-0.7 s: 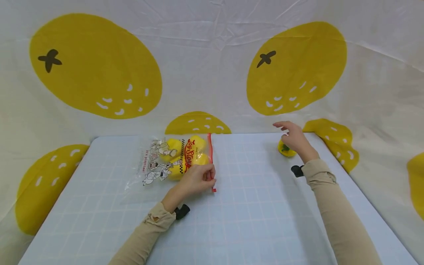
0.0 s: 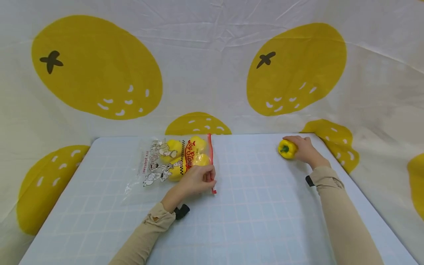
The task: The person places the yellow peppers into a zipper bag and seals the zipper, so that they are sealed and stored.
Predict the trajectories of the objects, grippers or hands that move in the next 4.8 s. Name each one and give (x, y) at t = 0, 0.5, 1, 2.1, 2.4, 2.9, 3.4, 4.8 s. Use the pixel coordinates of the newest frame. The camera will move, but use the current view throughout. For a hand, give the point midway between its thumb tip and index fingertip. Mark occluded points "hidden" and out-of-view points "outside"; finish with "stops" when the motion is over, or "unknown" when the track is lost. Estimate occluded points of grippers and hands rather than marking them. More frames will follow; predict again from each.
yellow bell pepper: (287, 149) (284, 160) (254, 153) (221, 163) (220, 163) (215, 163) (209, 163) (198, 165)
right hand: (292, 147) (284, 158) (254, 148) (222, 157) (220, 159) (221, 159) (218, 162) (217, 166)

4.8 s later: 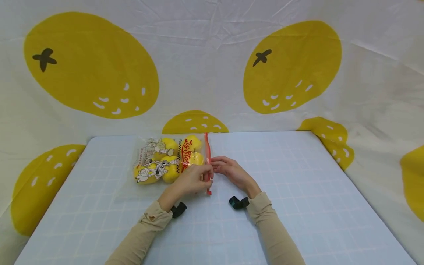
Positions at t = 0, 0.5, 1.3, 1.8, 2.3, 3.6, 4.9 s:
left hand: (211, 182) (205, 200) (206, 190) (208, 193) (206, 194) stops
right hand: (214, 164) (219, 174) (208, 188) (210, 190) (209, 189) (208, 192) (206, 193)

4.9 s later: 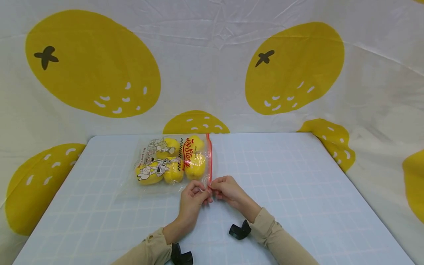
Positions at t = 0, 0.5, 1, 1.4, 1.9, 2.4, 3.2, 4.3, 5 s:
left hand: (207, 192) (206, 192) (208, 187) (208, 187) (205, 190) (205, 190) (207, 192) (156, 168) (133, 157)
right hand: (208, 189) (208, 177) (206, 180) (207, 177) (203, 161) (201, 146) (202, 130) (208, 167) (210, 167)

